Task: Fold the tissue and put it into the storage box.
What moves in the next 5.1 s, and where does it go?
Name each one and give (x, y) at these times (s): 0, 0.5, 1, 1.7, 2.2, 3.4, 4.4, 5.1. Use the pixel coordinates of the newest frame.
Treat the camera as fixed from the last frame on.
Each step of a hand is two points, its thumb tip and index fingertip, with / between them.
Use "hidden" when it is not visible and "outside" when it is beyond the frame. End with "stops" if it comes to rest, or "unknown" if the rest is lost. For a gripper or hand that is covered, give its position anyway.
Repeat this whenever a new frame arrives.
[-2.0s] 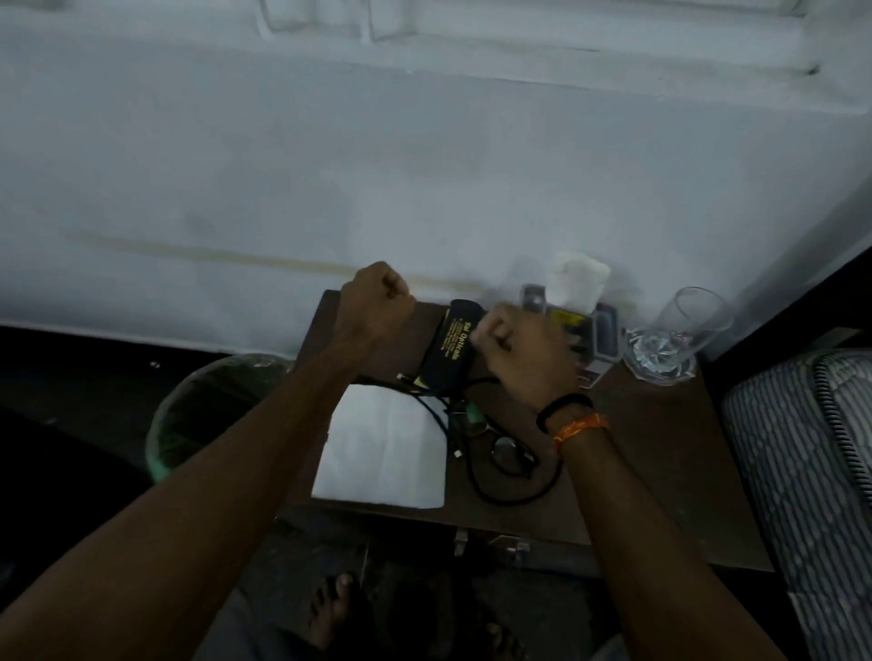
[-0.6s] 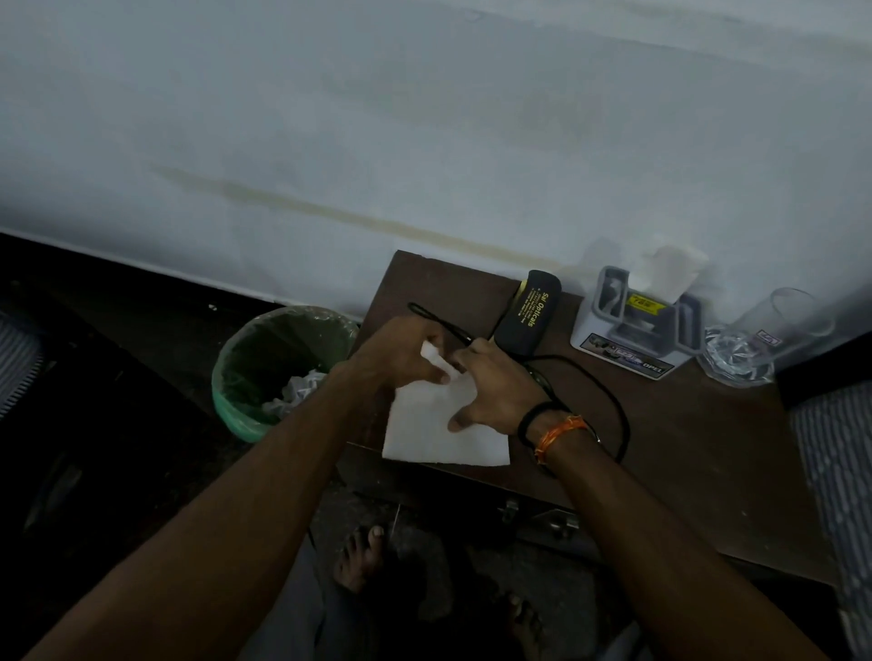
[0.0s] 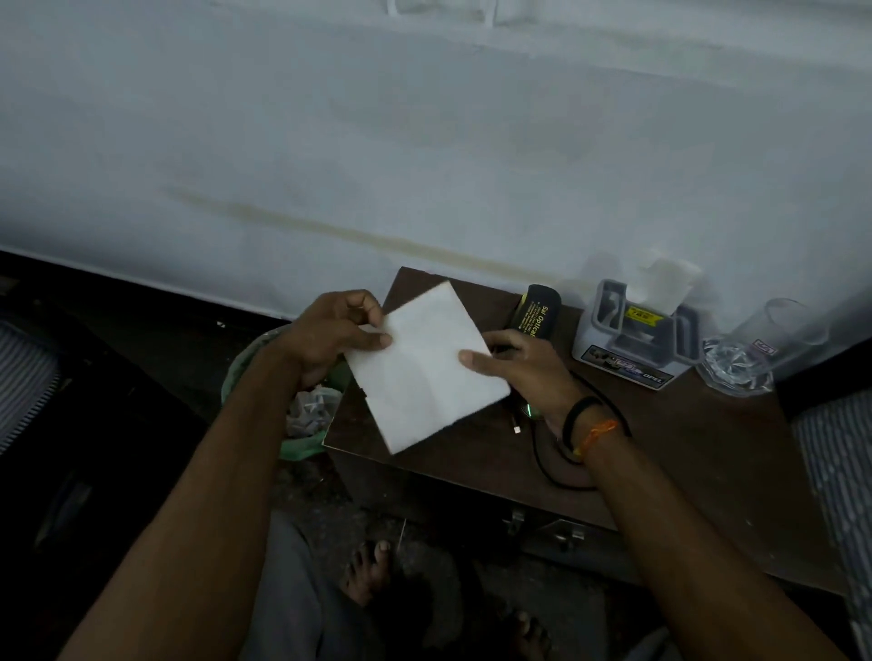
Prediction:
white paper tissue: (426, 365) (467, 316) (482, 339) (485, 347) (494, 361) (564, 329) (703, 287) (682, 283)
left hand: (385, 346)/(375, 330) (427, 336)/(415, 310) (420, 322)/(441, 319) (459, 338)/(423, 321) (474, 322)/(475, 339) (516, 347)/(510, 334) (617, 298)/(623, 291) (622, 307)/(622, 299)
right hand: (461, 355)/(474, 341) (485, 342)/(487, 322) (515, 339)/(512, 338) (557, 309)/(523, 312) (521, 340)/(521, 331) (657, 268)/(630, 295) (691, 302)/(693, 303) (679, 298)/(692, 296)

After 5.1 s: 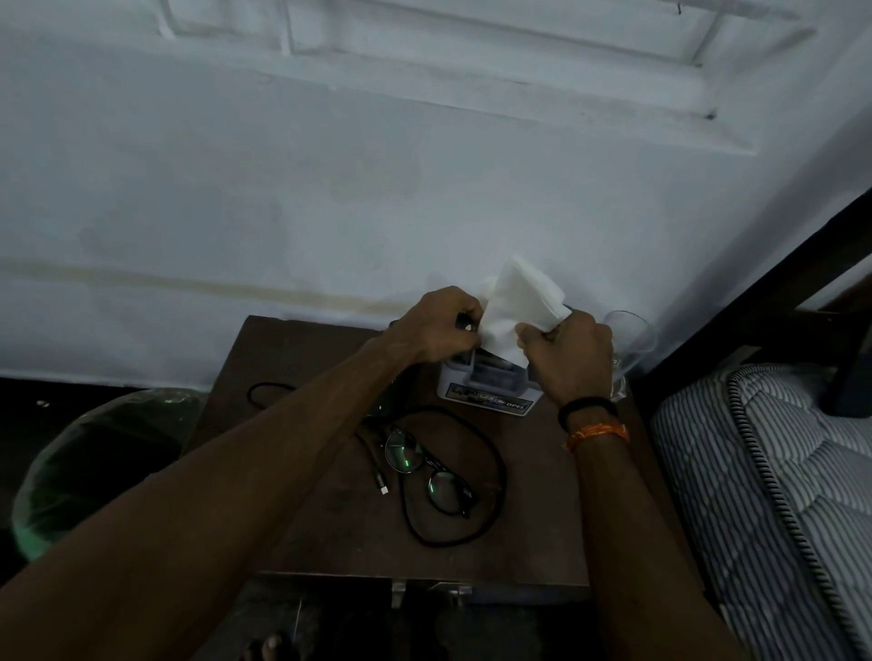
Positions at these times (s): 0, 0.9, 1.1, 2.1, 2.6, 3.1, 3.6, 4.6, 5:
white paper tissue: (520, 311) (516, 311) (515, 313) (518, 328) (510, 328) (508, 335) (511, 333) (521, 328) (521, 328)
left hand: (475, 338)/(476, 329) (500, 358)/(475, 351) (493, 349)/(474, 331) (494, 360)/(473, 343) (493, 349)/(479, 339) (495, 347)/(477, 343) (498, 346)/(473, 318) (478, 379)/(458, 318) (357, 384)/(345, 370)
right hand: (523, 324)/(537, 320) (516, 347)/(533, 355) (514, 345)/(526, 350) (518, 340)/(533, 321) (521, 338)/(533, 342) (522, 336)/(530, 334) (531, 342)/(549, 304) (549, 376)/(563, 365) (430, 428)/(439, 428)

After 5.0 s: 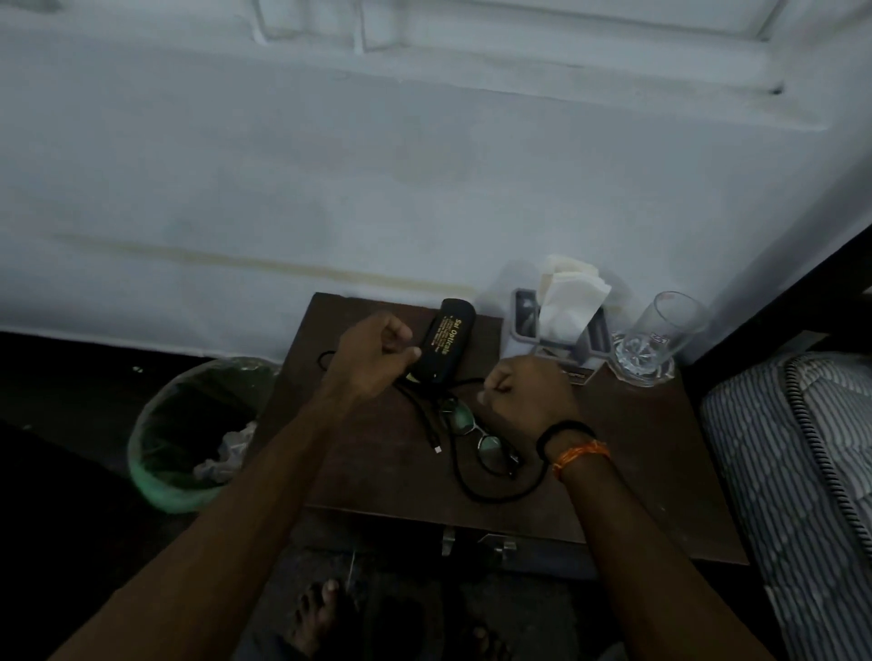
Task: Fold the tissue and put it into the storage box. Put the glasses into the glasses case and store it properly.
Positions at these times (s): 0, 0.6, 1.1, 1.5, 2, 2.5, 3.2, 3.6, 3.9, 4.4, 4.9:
black glasses case: (443, 343) (425, 333) (420, 335) (414, 335) (384, 321) (390, 322) (359, 301) (369, 311) (376, 327) (400, 342) (403, 331)
black-framed eyeglasses: (480, 436) (480, 436) (480, 436) (480, 436) (480, 436) (480, 436) (480, 436) (480, 435) (494, 405) (449, 344) (425, 356)
left hand: (417, 352)/(407, 339) (391, 373)/(394, 350) (398, 367)/(398, 355) (410, 356)/(410, 359) (382, 329)/(373, 306) (386, 366)/(374, 305) (371, 355)/(347, 288) (382, 359)/(358, 296) (386, 373)/(369, 308) (407, 394)/(396, 322) (414, 390)/(401, 318)
right hand: (483, 395)/(490, 396) (402, 345)/(475, 311) (434, 336)/(464, 347) (459, 330)/(460, 336) (441, 312)/(430, 295) (448, 302)/(443, 301) (481, 380)/(486, 396) (478, 438)/(486, 425) (492, 396)/(500, 406) (455, 344)/(447, 335) (431, 352)/(425, 342)

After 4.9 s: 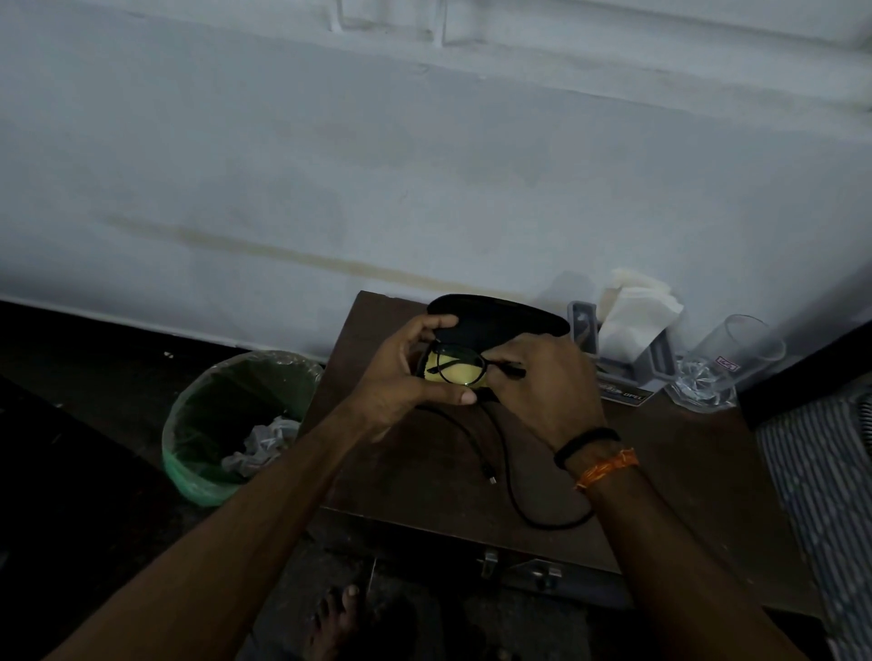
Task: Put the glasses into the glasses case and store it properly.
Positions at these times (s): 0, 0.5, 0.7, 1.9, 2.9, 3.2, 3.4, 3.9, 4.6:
black glasses case: (488, 343) (486, 355) (487, 345) (476, 361) (455, 360) (447, 322) (438, 313) (430, 322) (432, 324)
black charging cable: (508, 472) (508, 472) (508, 472) (508, 472) (508, 472) (508, 472) (508, 472) (508, 472) (492, 438)
left hand: (473, 403)/(459, 325) (465, 396)/(451, 333) (464, 383)/(446, 329) (442, 355)/(442, 335) (416, 349)/(409, 333) (397, 329)/(393, 316) (386, 324)/(386, 301) (383, 343)/(378, 311) (438, 435)/(451, 404)
right hand: (490, 364)/(483, 352) (565, 327)/(552, 318) (578, 330)/(581, 327) (499, 365)/(504, 343) (482, 380)/(489, 344) (470, 342)/(485, 305) (464, 335)/(478, 302) (477, 357)/(473, 318) (469, 463)/(485, 449)

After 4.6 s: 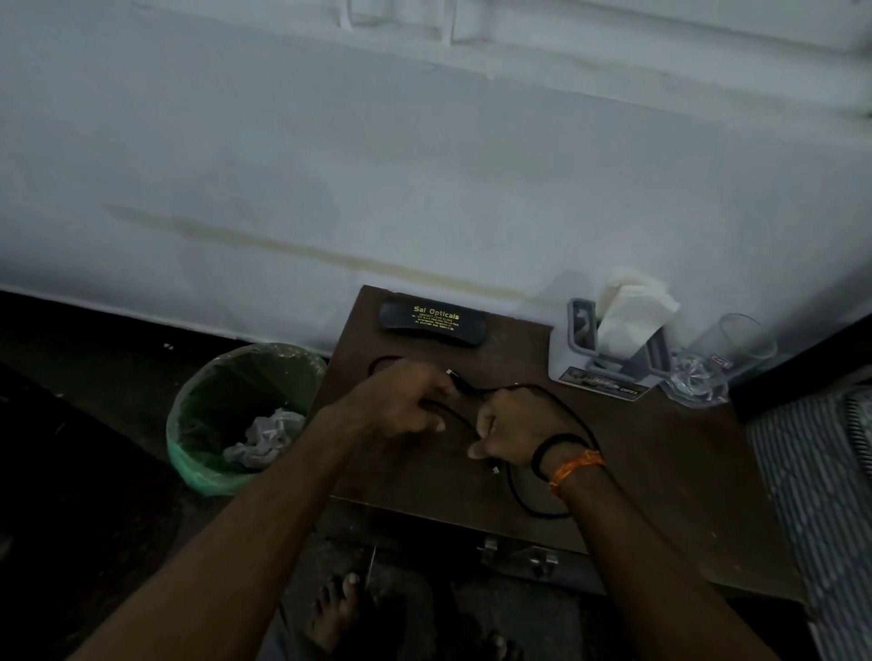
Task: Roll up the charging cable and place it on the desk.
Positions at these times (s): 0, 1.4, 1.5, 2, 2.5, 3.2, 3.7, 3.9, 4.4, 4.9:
black charging cable: (497, 429) (483, 410) (456, 409) (498, 402) (506, 401) (504, 420) (520, 447) (535, 438) (500, 324) (473, 324)
left hand: (442, 427)/(454, 397) (426, 286)/(464, 298) (431, 284)/(469, 301) (452, 356)/(453, 337) (473, 350)/(492, 344) (458, 309)/(472, 275) (469, 350)/(484, 325) (494, 359)/(511, 355) (494, 320)/(522, 322) (465, 299)/(475, 278)
right hand: (471, 454)/(487, 441) (467, 343)/(460, 378) (438, 364)/(433, 392) (523, 324)/(503, 327) (535, 306)/(519, 313) (486, 349)/(481, 378) (504, 369)/(489, 385) (519, 350)/(509, 362) (528, 314)/(514, 328) (488, 363)/(492, 377)

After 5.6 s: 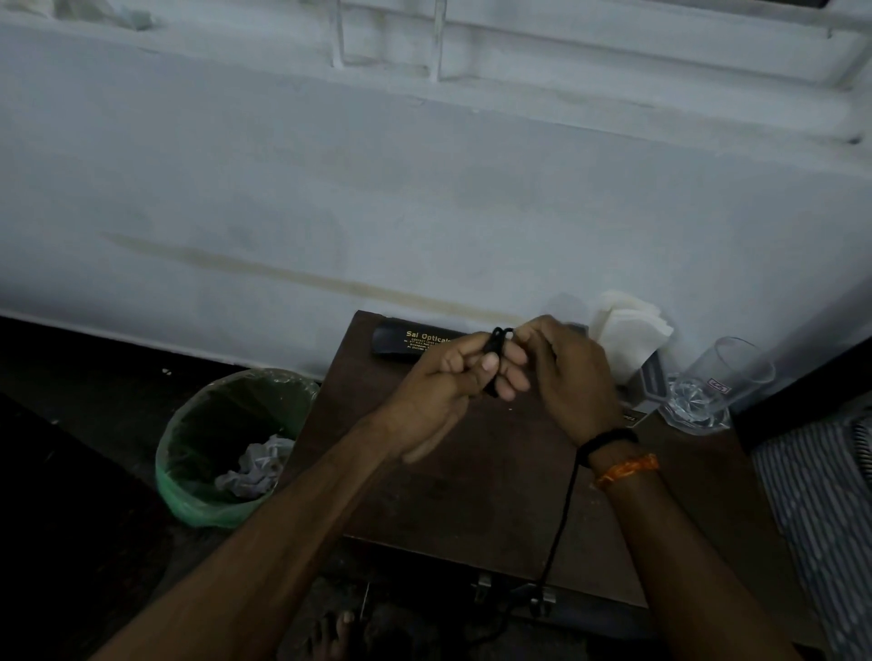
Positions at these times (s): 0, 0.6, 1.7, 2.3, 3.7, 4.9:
black charging cable: (496, 354) (471, 366) (470, 368) (486, 365) (487, 397) (492, 403)
left hand: (497, 360)/(516, 358) (471, 364)/(484, 354) (475, 352)/(490, 372) (476, 342)/(496, 361) (495, 373)/(507, 402) (488, 376)/(482, 399)
right hand: (530, 333)/(520, 345) (503, 370)/(502, 384) (498, 361)/(500, 382) (515, 378)/(507, 381) (536, 358)/(519, 355) (503, 373)/(490, 369)

